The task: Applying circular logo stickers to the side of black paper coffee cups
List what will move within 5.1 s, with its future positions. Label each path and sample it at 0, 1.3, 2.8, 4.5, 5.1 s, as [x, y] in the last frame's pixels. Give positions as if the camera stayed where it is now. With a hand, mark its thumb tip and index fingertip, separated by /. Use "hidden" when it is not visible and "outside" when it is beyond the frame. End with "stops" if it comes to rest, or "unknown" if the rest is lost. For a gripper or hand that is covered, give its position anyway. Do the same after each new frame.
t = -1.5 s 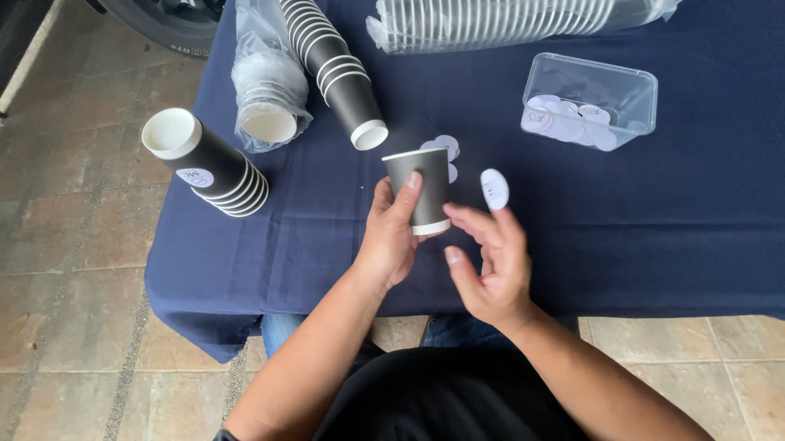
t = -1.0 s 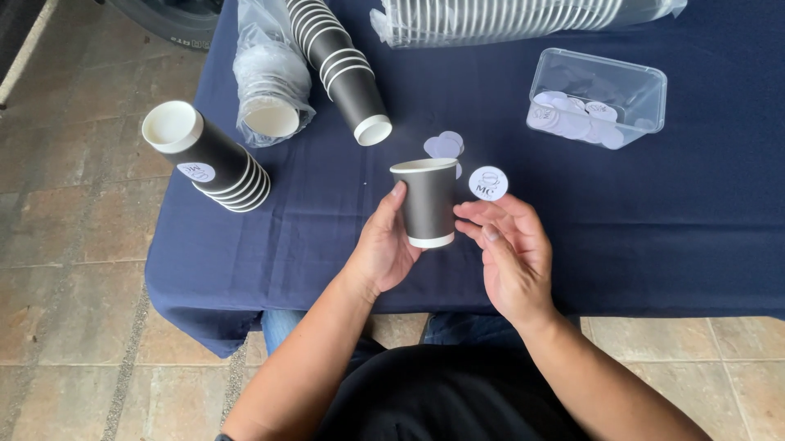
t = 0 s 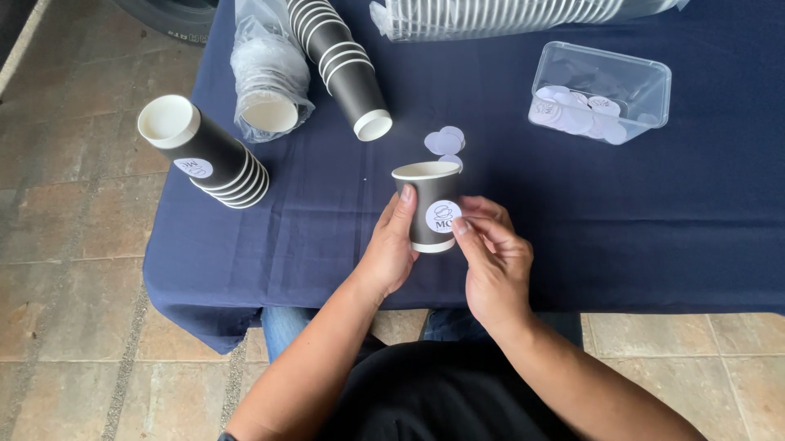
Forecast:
black paper cup: [429, 205] [428, 204] [427, 208] [117, 85] [182, 130]
round logo sticker: [443, 217] [442, 215] [434, 218] [129, 127] hidden
left hand: [413, 183]/[438, 184] [448, 209]/[438, 191] [413, 193]/[435, 198] [160, 99]/[13, 22] [230, 118]/[145, 70]
right hand: [454, 222]/[448, 221] [451, 223]/[448, 220] [446, 201]/[438, 171] [453, 211]/[454, 185] [550, 95]/[556, 89]

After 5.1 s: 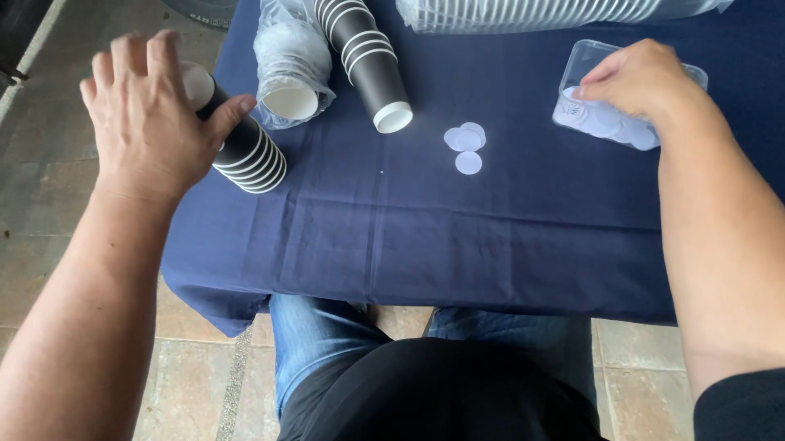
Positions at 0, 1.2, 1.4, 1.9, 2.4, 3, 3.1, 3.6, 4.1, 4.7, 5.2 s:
black paper cup: [380, 87] [394, 94] [397, 96] [474, 140] [446, 148] [423, 144] stops
round logo sticker: hidden hidden hidden [511, 170] [495, 181] [488, 201] [478, 211] [481, 211] [473, 215] stops
left hand: [253, 99]/[172, 46] [381, 40]/[340, 54] [390, 44]/[345, 55] [391, 50]/[342, 54] [478, 175]/[431, 136] [427, 196]/[419, 194] [448, 212]/[448, 217] [463, 214]/[469, 218] [476, 228]/[478, 221] stops
right hand: [578, 92]/[584, 86] [390, 124]/[432, 109] [378, 126]/[426, 119] [484, 174]/[505, 185] [488, 192]/[486, 171] [493, 201]/[493, 182] [483, 210]/[483, 191] [465, 225]/[475, 216] [477, 229]/[477, 222] [475, 237]/[474, 226] [471, 236]/[469, 227]

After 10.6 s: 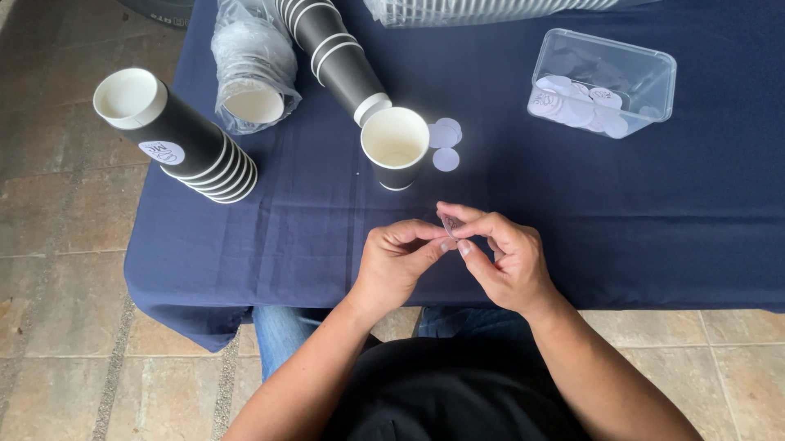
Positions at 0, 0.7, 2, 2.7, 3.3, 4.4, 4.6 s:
round logo sticker: [449, 224] [449, 224] [451, 223] [446, 226] [466, 227] [511, 188] [492, 191]
round white sticker backing: hidden hidden hidden hidden [453, 229] [448, 149] [448, 149]
left hand: [456, 242]/[456, 235] [456, 243]/[456, 236] [446, 241]/[448, 235] [446, 243]/[446, 240] [441, 239]/[443, 238] [504, 197]/[506, 190] [487, 203]/[485, 194]
right hand: [455, 241]/[448, 236] [455, 240]/[449, 234] [451, 236]/[446, 234] [447, 239]/[448, 234] [475, 222]/[474, 228] [522, 197]/[517, 196] [489, 204]/[490, 197]

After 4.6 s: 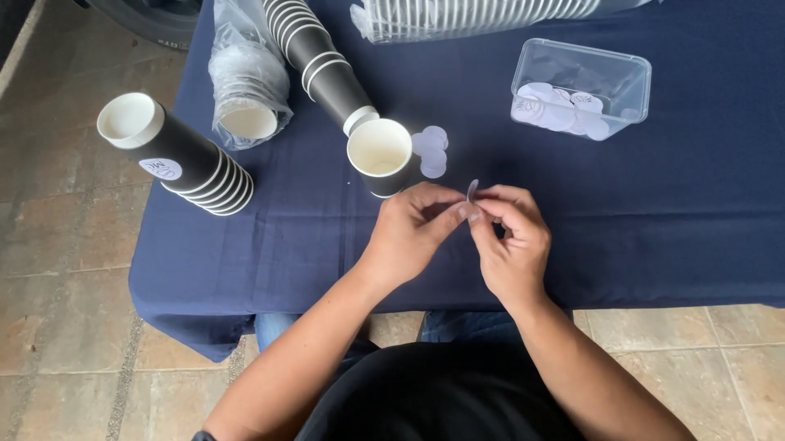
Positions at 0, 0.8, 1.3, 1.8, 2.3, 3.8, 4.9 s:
black paper cup: [380, 157] [380, 157] [379, 156] [424, 204] [427, 204] [428, 199] [420, 204]
round logo sticker: [472, 192] [445, 206] [460, 187] [481, 155] [495, 144] [464, 190] [429, 216]
left hand: [467, 204]/[466, 196] [427, 213]/[438, 214] [411, 186]/[340, 151] [420, 196]/[423, 183] [403, 189]/[419, 179] [410, 199]/[426, 189] [398, 194]/[428, 197]
right hand: [471, 206]/[472, 199] [459, 212]/[458, 211] [476, 202]/[473, 194] [463, 217]/[487, 169] [442, 230]/[500, 160] [486, 216]/[475, 199] [443, 217]/[443, 222]

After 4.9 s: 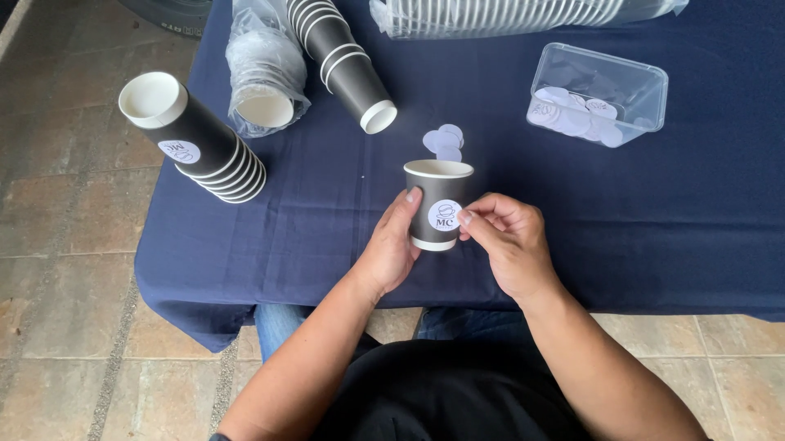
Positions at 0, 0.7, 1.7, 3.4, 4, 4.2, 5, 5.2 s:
black paper cup: [437, 203] [436, 203] [433, 207] hidden [177, 115] [176, 117] [172, 125] [172, 125]
round logo sticker: [445, 216] [443, 213] [435, 221] hidden [201, 150] [197, 150] [180, 152] [180, 152]
round logo sticker: hidden hidden hidden [546, 99] [558, 94] [586, 60] hidden hidden
left hand: [416, 192]/[444, 197] [432, 197]/[441, 189] [446, 194]/[444, 199] unknown
right hand: [459, 216]/[459, 222] [458, 215]/[457, 218] [444, 205]/[465, 169] [547, 106]/[560, 101] [553, 99]/[562, 93] [580, 64]/[579, 59] [356, 131]/[400, 120] [365, 134]/[407, 127]

